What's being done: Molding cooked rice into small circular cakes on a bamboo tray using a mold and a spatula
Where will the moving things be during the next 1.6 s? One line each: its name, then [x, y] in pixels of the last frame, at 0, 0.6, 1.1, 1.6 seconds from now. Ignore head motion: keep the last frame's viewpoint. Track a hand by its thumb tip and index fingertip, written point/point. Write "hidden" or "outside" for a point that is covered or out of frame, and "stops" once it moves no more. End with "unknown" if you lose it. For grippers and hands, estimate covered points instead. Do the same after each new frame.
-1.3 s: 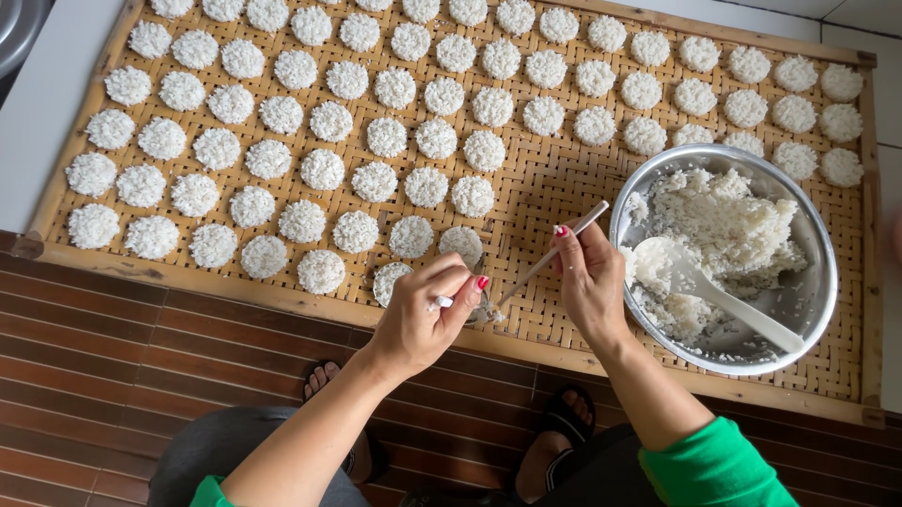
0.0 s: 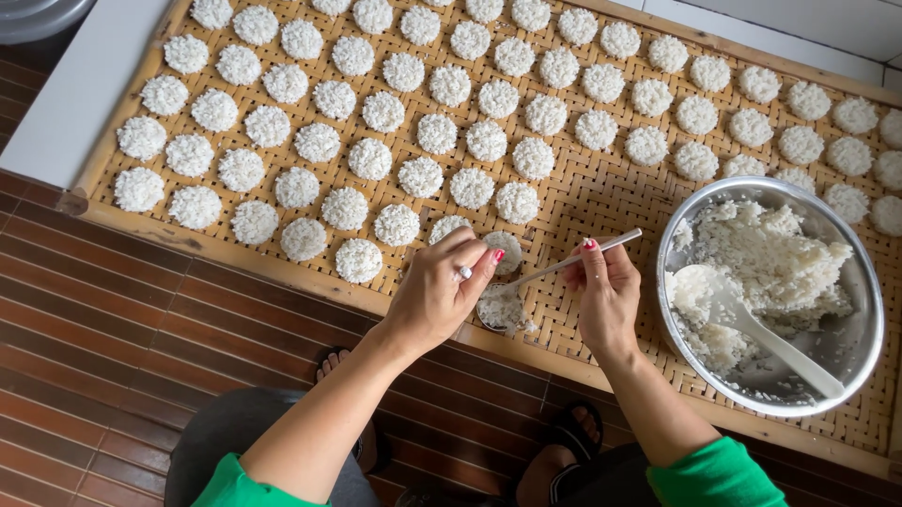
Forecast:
thin metal spatula: [564, 262] [560, 264] [546, 254] [563, 255]
left hand: [494, 252]/[487, 274] [487, 254]/[477, 278] [489, 257]/[478, 282] [504, 273]/[492, 296]
right hand: [592, 241]/[573, 254] [577, 245]/[558, 261] [560, 239]/[543, 251] [584, 233]/[563, 249]

